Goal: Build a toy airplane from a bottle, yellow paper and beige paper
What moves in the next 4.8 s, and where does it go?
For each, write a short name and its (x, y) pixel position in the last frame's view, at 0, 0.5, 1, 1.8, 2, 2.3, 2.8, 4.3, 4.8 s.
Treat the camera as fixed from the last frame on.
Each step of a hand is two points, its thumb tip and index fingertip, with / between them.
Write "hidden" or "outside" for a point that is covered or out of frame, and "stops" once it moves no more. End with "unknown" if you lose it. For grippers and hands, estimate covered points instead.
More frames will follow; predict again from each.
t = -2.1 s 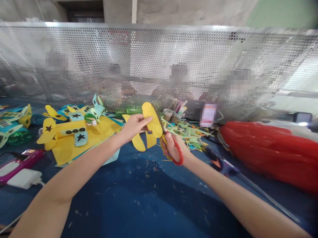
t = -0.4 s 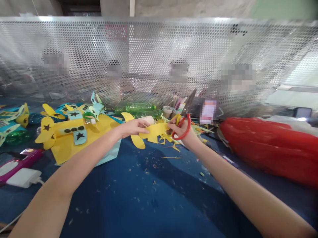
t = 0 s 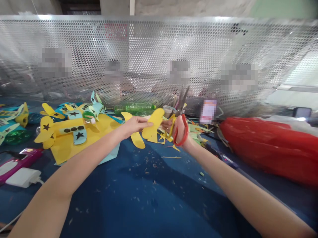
red and yellow handled scissors: (179, 122) (161, 137) (162, 136) (162, 137) (162, 137) (162, 137) (162, 137) hidden hidden
rounded yellow paper cutout: (153, 124) (144, 110) stops
left hand: (155, 125)/(153, 126) (146, 108)/(146, 111) stops
right hand: (173, 115)/(168, 126) (159, 131)/(154, 143) (156, 132)/(158, 143) (156, 132)/(160, 144) (157, 132)/(160, 143) stops

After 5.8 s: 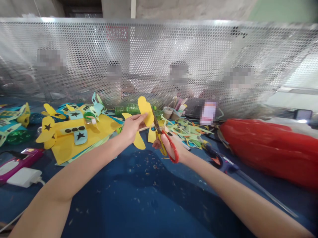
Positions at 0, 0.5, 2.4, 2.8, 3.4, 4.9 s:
red and yellow handled scissors: (162, 137) (165, 136) (169, 132) (173, 136) (181, 144) (181, 144)
rounded yellow paper cutout: (146, 111) (150, 114) (151, 118) (149, 121) (150, 133) (154, 137)
left hand: (149, 113)/(150, 115) (153, 114)/(152, 117) (153, 118)/(154, 120) (149, 123)/(151, 122) (150, 137)/(153, 137) (153, 144)/(154, 145)
right hand: (157, 133)/(158, 147) (162, 129)/(160, 146) (161, 128)/(167, 139) unknown

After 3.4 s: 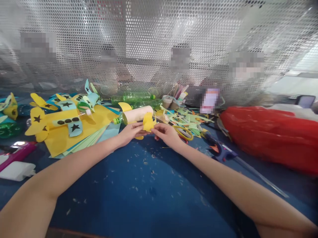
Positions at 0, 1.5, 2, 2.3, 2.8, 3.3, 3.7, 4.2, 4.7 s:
left hand: (148, 127)/(151, 127) (151, 134)/(152, 135) (153, 133)/(152, 135) (153, 133)/(151, 135) (152, 132)/(151, 135) (152, 135)/(151, 133) (152, 133)/(150, 134) (150, 130)/(148, 132) (149, 129)/(147, 132)
right hand: (150, 130)/(152, 131) (155, 125)/(158, 129) (151, 129)/(155, 131) (150, 131)/(155, 132) (148, 134)/(155, 137) (149, 134)/(154, 137) (149, 133)/(156, 137) (150, 130)/(153, 134) (150, 129)/(154, 133)

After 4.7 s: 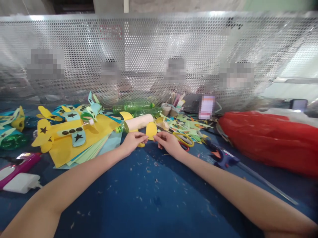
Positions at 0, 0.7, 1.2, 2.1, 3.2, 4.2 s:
rounded yellow paper cutout: (151, 130) (151, 131) (152, 133) (152, 131) (150, 139) (150, 137)
left hand: (150, 137)/(148, 140) (150, 137)/(148, 139) (152, 141)/(151, 141) (148, 134)/(147, 136) (147, 130)/(146, 136) (152, 140)/(149, 135)
right hand: (152, 137)/(155, 140) (153, 137)/(156, 140) (151, 141)/(155, 144) (155, 134)/(156, 138) (154, 143)/(154, 139) (156, 142)/(152, 138)

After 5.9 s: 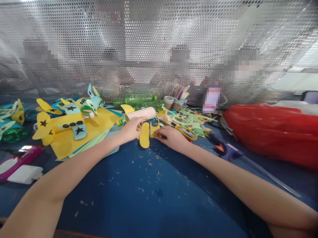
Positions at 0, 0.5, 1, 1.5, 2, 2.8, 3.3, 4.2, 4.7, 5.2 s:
rounded yellow paper cutout: (145, 136) (146, 129) (144, 134) stops
angular yellow paper offcut: (155, 132) (155, 131) (160, 142) stops
white marker pen: hidden hidden hidden hidden hidden hidden hidden (175, 118) (166, 131) (171, 131)
left hand: (139, 129)/(148, 119) (159, 143)/(156, 140) (164, 154)/(164, 155) (165, 156)/(164, 156) (164, 156)/(164, 156) (164, 156)/(163, 154) (164, 156)/(164, 154) (164, 154)/(165, 152) (160, 140)/(157, 142) (161, 140)/(155, 147)
right hand: (155, 136)/(154, 136) (161, 135)/(158, 138) (186, 119)/(185, 121) (182, 126)/(184, 129) (183, 130)/(184, 130) (186, 127)/(183, 128) (189, 124)/(188, 128) (168, 123)/(167, 118) (162, 128)/(167, 129) (159, 132)/(168, 133)

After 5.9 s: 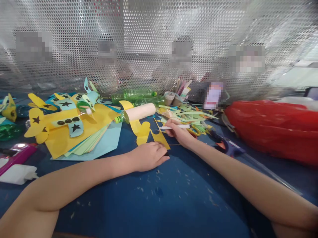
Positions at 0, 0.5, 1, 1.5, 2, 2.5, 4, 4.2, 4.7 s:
angular yellow paper offcut: (161, 139) (161, 139) (164, 140) (168, 127) (163, 137) (164, 139) stops
white marker pen: (175, 127) (175, 126) (170, 138) (183, 120) (180, 128) (179, 122) (174, 131) (175, 130) (179, 127)
left hand: (171, 159)/(165, 156) (169, 156)/(165, 153) (168, 152)/(162, 151) (168, 154)/(165, 150) (167, 151)/(164, 149) (170, 158)/(164, 155) (170, 156)/(166, 154) stops
right hand: (163, 122)/(169, 128) (164, 119)/(165, 124) (161, 140)/(156, 136) (168, 125)/(172, 120) (167, 132)/(173, 129) (165, 119)/(168, 125) (162, 127)/(168, 129) (165, 127)/(171, 129) (170, 124)/(177, 128)

